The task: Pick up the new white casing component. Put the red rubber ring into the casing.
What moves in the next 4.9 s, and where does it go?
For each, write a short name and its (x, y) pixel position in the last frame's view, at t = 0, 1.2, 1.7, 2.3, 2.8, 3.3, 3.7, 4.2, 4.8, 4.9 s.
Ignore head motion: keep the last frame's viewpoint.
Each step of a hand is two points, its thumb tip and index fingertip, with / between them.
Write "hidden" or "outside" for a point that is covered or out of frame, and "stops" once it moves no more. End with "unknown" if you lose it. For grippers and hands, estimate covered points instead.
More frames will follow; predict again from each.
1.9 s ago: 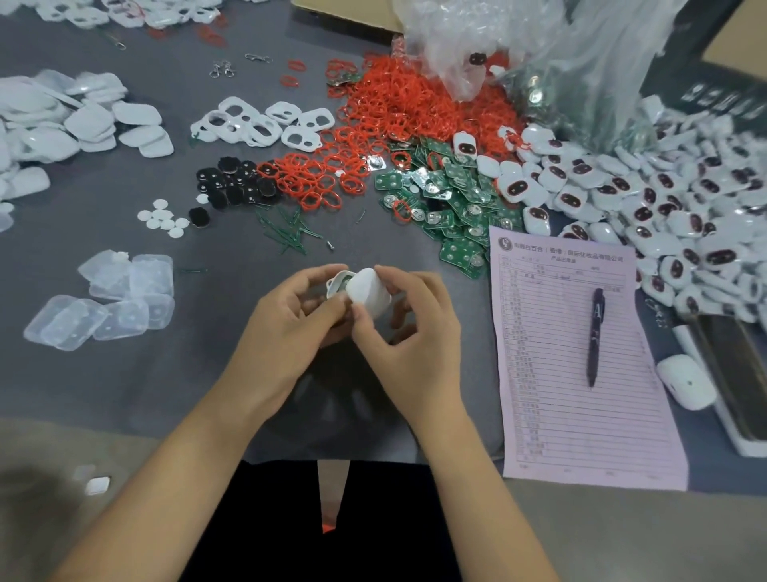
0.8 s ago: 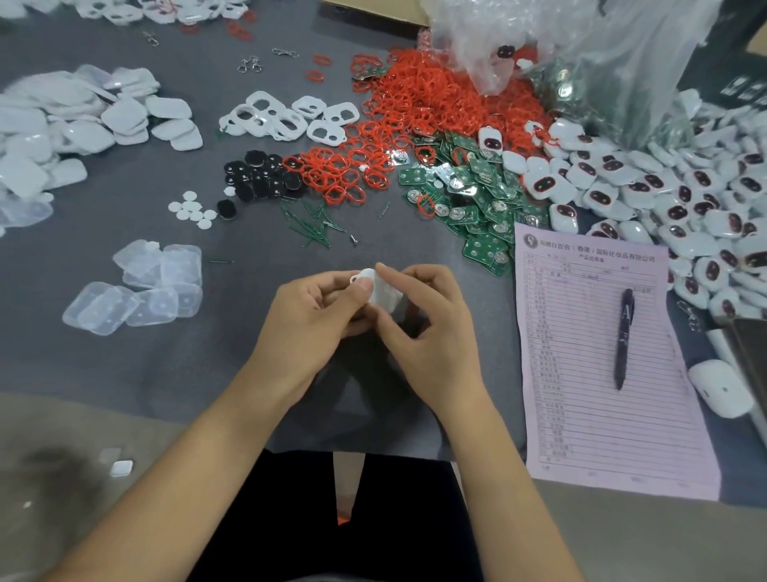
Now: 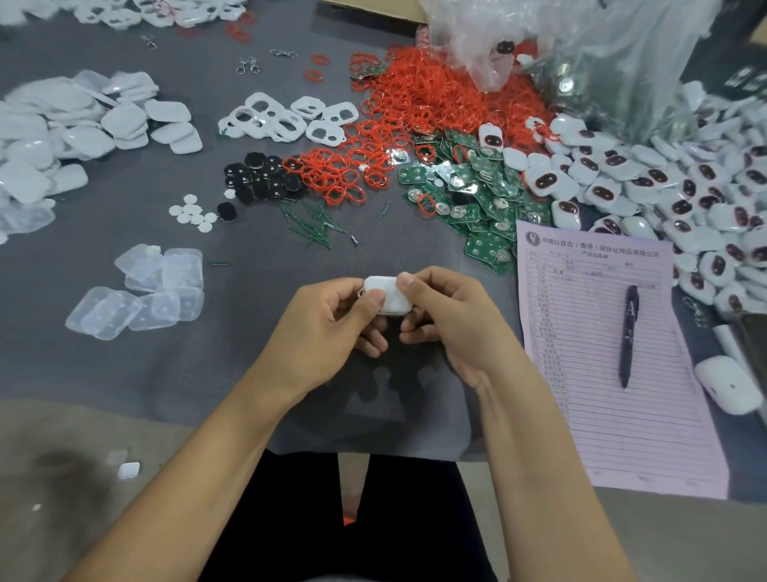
white casing with circuit board and dark window: (385, 298) (381, 297) (383, 289) (385, 292) (398, 290) (397, 309) (379, 302) (401, 295) (545, 327) (536, 375)
left hand: (373, 291)/(388, 298) (371, 303)/(379, 283) (377, 292)/(381, 269) (376, 298)/(382, 274) (373, 298)/(381, 279) (386, 305)/(395, 298) (371, 296)/(377, 295) (387, 297)/(401, 279) (533, 274)/(559, 298) (528, 264)/(557, 293)
right hand: (402, 279)/(399, 297) (401, 296)/(389, 281) (408, 286)/(397, 269) (412, 276)/(405, 299) (412, 295)/(406, 279) (406, 306)/(392, 289) (396, 310)/(389, 283) (406, 305)/(406, 278) (552, 329)/(553, 315) (550, 366)/(550, 357)

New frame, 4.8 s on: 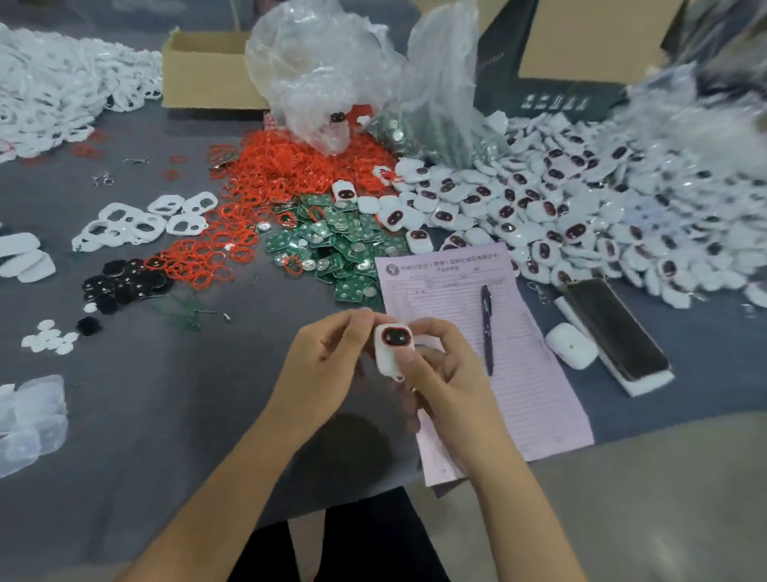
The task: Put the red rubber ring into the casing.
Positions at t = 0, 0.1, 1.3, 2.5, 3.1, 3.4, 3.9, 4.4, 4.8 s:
white casing with circuit board and dark window: (394, 349) (395, 394) hidden hidden hidden hidden hidden hidden hidden
black oval component: (88, 325) (88, 325) (88, 325) (88, 325) (88, 325) (88, 325) (88, 325) (88, 325) (122, 345)
clear plastic insert: (40, 398) (40, 398) (40, 398) (40, 398) (40, 398) (40, 398) (40, 398) (48, 395) (141, 384)
left hand: (366, 309)/(393, 322) (367, 300)/(399, 317) (207, 380)/(216, 368) (120, 339)/(84, 318) (172, 385)/(174, 375) (95, 419)/(57, 398) (60, 394)/(43, 387) (42, 388)/(37, 379) (127, 361)/(120, 353)
right hand: (396, 349)/(401, 336) (403, 382)/(404, 374) (226, 377)/(224, 378) (217, 368)/(210, 375) (202, 366)/(184, 340) (138, 391)/(142, 369) (123, 385)/(113, 381) (232, 317)/(213, 315) (156, 376)/(152, 362)

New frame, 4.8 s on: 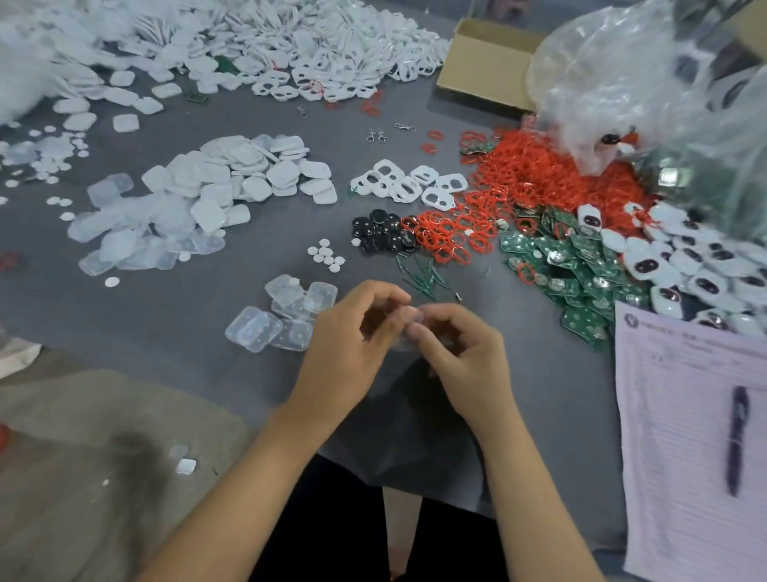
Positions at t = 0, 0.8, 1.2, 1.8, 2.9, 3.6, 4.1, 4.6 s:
black oval component: (380, 286) (413, 343) stops
clear plastic insert: (405, 330) (436, 348) stops
black oval component: hidden hidden hidden hidden (369, 250) (383, 264) stops
left hand: (407, 307)/(406, 298) (417, 356)/(419, 327) (415, 353)/(414, 322) (374, 250)/(376, 249) (361, 248)/(358, 238) (396, 327)/(392, 322) (403, 298)/(405, 287) (403, 193)/(412, 173)
right hand: (411, 327)/(413, 314) (449, 336)/(441, 337) (443, 333)/(442, 318) (433, 315)/(426, 313) (435, 315)/(427, 312) (466, 308)/(454, 304) (465, 296)/(453, 303) (459, 296)/(450, 304)

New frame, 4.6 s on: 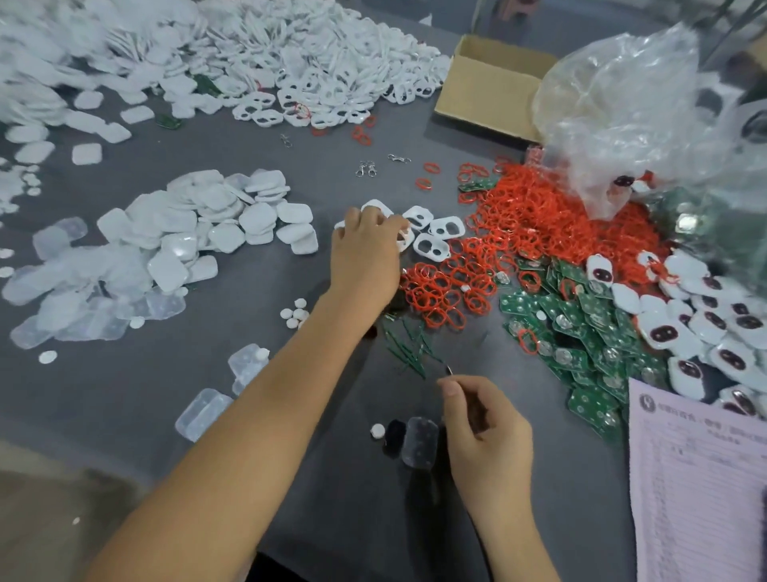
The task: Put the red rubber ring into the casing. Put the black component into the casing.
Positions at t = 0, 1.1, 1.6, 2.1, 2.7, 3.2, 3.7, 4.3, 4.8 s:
white front casing with holes: hidden (424, 412) (459, 410) (460, 432) (474, 421) (467, 434) (463, 447) (455, 450) hidden
left hand: (391, 244)/(402, 220) (425, 396)/(440, 391) (446, 397)/(449, 391) (405, 491)/(405, 475) outside outside (421, 473)/(425, 464) (414, 466)/(413, 449) (339, 395)/(345, 390)
right hand: (450, 381)/(439, 394) (491, 424)/(469, 420) (466, 448)/(471, 433) (470, 472)/(475, 465) (468, 450)/(483, 455) (458, 463)/(474, 463) (471, 476)/(470, 458) (475, 471)/(468, 455) (389, 385)/(382, 378)

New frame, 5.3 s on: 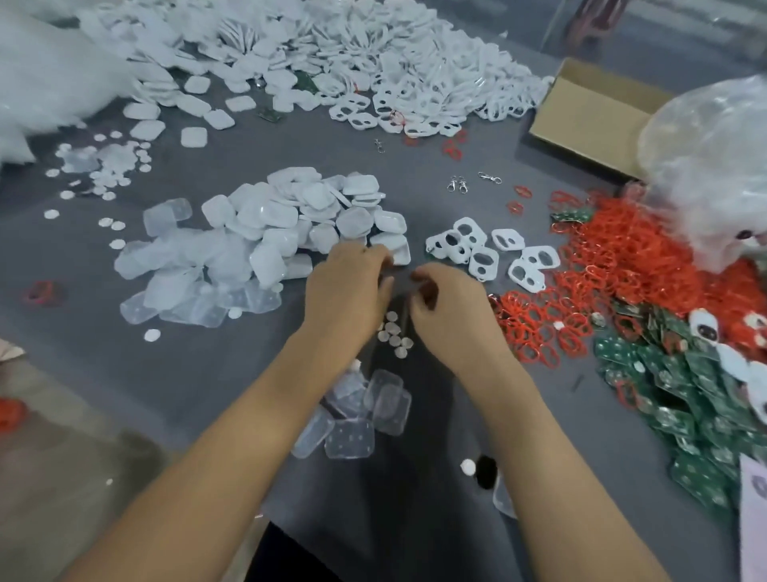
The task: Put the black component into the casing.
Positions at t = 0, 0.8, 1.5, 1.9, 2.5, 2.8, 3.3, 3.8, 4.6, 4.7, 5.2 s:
white back cover: (388, 242) (435, 290) (625, 536) (603, 528) (594, 526) stops
green circuit board: hidden hidden hidden hidden hidden (698, 484) (660, 550) (645, 544) (628, 543) stops
left hand: (393, 272)/(387, 255) (421, 280)/(424, 270) (607, 478)/(613, 446) (529, 490)/(536, 473) (543, 499)/(559, 478) (484, 457)/(485, 428) (466, 459)/(474, 437) (454, 447)/(470, 436) (449, 456)/(465, 451) (450, 457)/(466, 452) (466, 438)/(475, 444)
right hand: (419, 293)/(411, 279) (448, 302)/(441, 305) (614, 570)/(647, 521) (600, 553)/(612, 501) (683, 525)/(722, 496) (699, 494)/(706, 473) (665, 553)/(669, 549) (643, 561)/(656, 546) (631, 561)/(639, 536) (626, 556)/(635, 536) (639, 456)/(636, 438)

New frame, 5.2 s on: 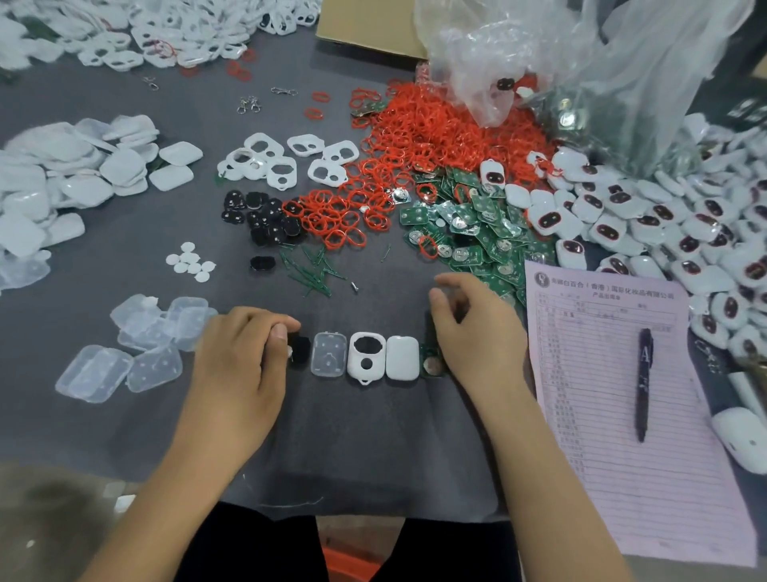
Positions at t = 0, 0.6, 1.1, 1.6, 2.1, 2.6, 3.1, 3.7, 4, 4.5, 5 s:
small white round button: (289, 352) (288, 352) (287, 353) (258, 350) (257, 351) (261, 349) (269, 349) (270, 350) (270, 350) hidden hidden
red rubber ring: (428, 248) (427, 253) (315, 397) (289, 408) (273, 365) (267, 353) (278, 345) (297, 335) (322, 345) (428, 345) (436, 349)
left hand: (273, 327)/(294, 332) (276, 336)/(292, 333) (277, 354)/(284, 343) (254, 354)/(255, 347) (240, 352)/(246, 345) (240, 354)/(248, 339) (252, 354)/(251, 345) (247, 351)/(252, 339) (260, 352)/(261, 343) (364, 388)/(347, 343) (378, 377)/(362, 350)
right hand: (438, 291)/(436, 279) (431, 263)/(426, 265) (323, 408)/(326, 413) (302, 426)/(296, 410) (284, 373)/(283, 373) (274, 354)/(280, 352) (290, 362)/(282, 318) (307, 353)/(308, 314) (329, 357)/(333, 322) (430, 359)/(461, 320) (434, 360)/(464, 327)

